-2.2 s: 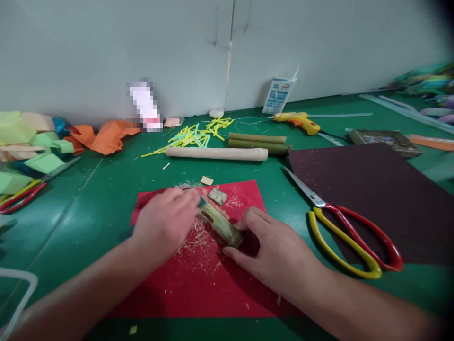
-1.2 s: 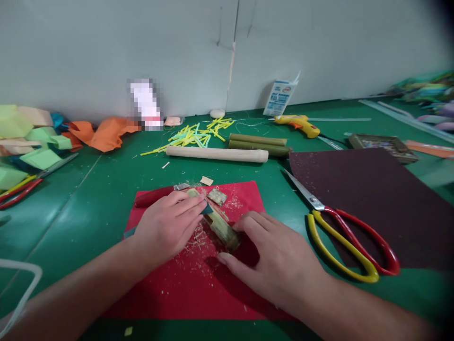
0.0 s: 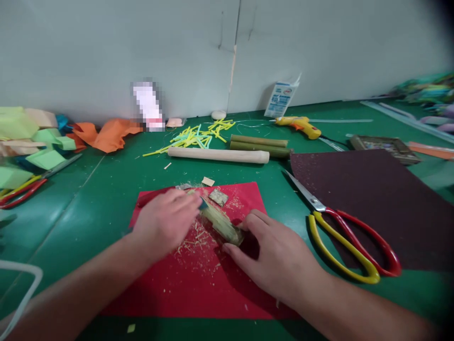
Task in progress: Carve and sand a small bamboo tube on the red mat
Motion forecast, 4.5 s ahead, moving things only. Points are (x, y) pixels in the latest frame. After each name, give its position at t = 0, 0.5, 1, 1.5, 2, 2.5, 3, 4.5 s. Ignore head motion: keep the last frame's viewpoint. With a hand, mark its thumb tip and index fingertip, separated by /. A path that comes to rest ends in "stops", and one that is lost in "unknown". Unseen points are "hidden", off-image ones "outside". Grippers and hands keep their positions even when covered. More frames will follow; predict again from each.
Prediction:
dark blue flat scraping tool: (203, 205) (205, 208) (199, 200) (197, 198) (199, 200) (199, 199) (201, 201) (195, 196)
left hand: (199, 215)/(207, 207) (199, 215)/(208, 207) (197, 212)/(206, 208) (198, 212)/(206, 204) (199, 212)/(205, 205) (199, 212)/(207, 206) (201, 215)/(210, 207) (194, 207)/(201, 200)

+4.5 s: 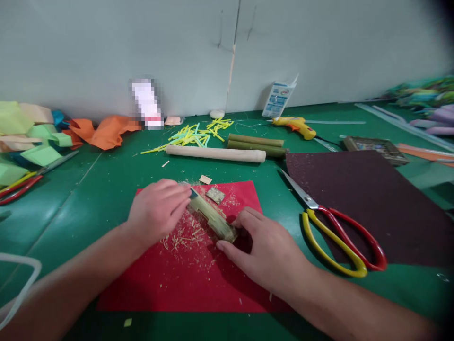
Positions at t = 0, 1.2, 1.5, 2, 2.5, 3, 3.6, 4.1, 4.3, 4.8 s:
dark blue flat scraping tool: (193, 194) (196, 195) (199, 200) (199, 200) (208, 213) (211, 218) (200, 204) (216, 223) (194, 203) (216, 222)
left hand: (192, 205)/(199, 198) (198, 211)/(206, 203) (200, 213)/(208, 206) (200, 214)/(207, 207) (198, 217)/(207, 210) (198, 220)/(209, 212) (193, 211)/(201, 203) (202, 230)/(213, 222) (193, 218)/(200, 208) (202, 225)/(210, 216)

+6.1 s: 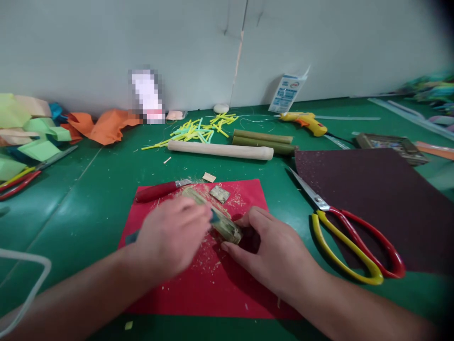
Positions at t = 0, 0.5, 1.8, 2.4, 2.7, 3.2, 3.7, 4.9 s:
dark blue flat scraping tool: (214, 217) (193, 194) (217, 220) (202, 200) (195, 195) (215, 216) (126, 231) (128, 233)
left hand: (203, 221)/(211, 214) (197, 211)/(204, 203) (204, 221)/(211, 214) (205, 215)/(209, 211) (200, 210)/(205, 205) (206, 222)/(213, 213) (197, 213)/(207, 204) (200, 217)/(208, 210)

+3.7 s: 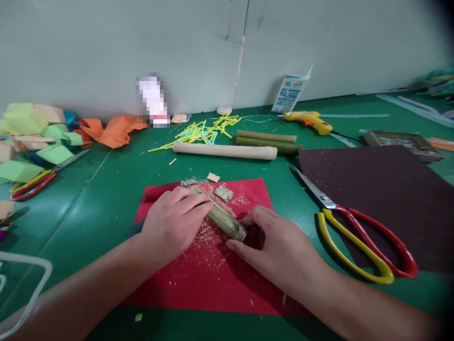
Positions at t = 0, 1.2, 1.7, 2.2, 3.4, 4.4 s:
dark blue flat scraping tool: (136, 228) (138, 230) (138, 237) (137, 233) (139, 237) hidden
left hand: (202, 211)/(212, 203) (206, 215)/(213, 209) (210, 224)/(223, 217) (206, 215)/(212, 211) (209, 218)/(214, 214) (204, 217)/(209, 212)

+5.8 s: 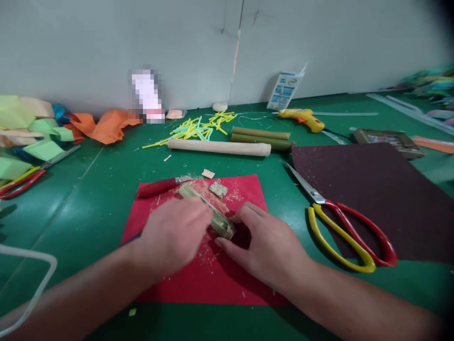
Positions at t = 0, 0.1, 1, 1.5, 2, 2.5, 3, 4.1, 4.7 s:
short carved bamboo tube: (216, 218) (216, 220) (209, 209) (208, 212) (212, 218) (213, 217) (208, 214) stops
dark blue flat scraping tool: (133, 238) (210, 207) (131, 241) (189, 182) (203, 198) (210, 206) (190, 183) (195, 192) (197, 193)

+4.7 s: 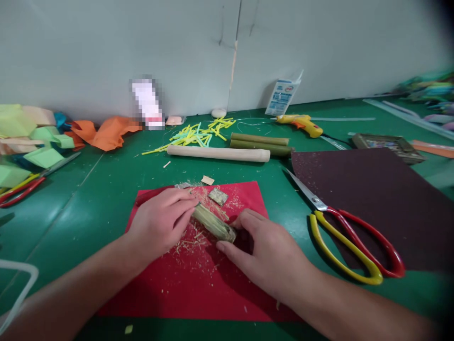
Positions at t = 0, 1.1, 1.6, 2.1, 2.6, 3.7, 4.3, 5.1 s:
short carved bamboo tube: (210, 220) (208, 210) (210, 210) (208, 204) (214, 221) (212, 217) (211, 217) (218, 220)
dark blue flat scraping tool: (198, 203) (220, 223) (218, 222) (223, 218) hidden (201, 198) (197, 194) (209, 215)
left hand: (199, 220)/(208, 211) (210, 235)/(223, 221) (206, 238)/(222, 224) (210, 234)/(224, 221) (201, 222)/(215, 210) (201, 221)/(214, 208) (198, 212)/(208, 201) (196, 218)/(211, 206)

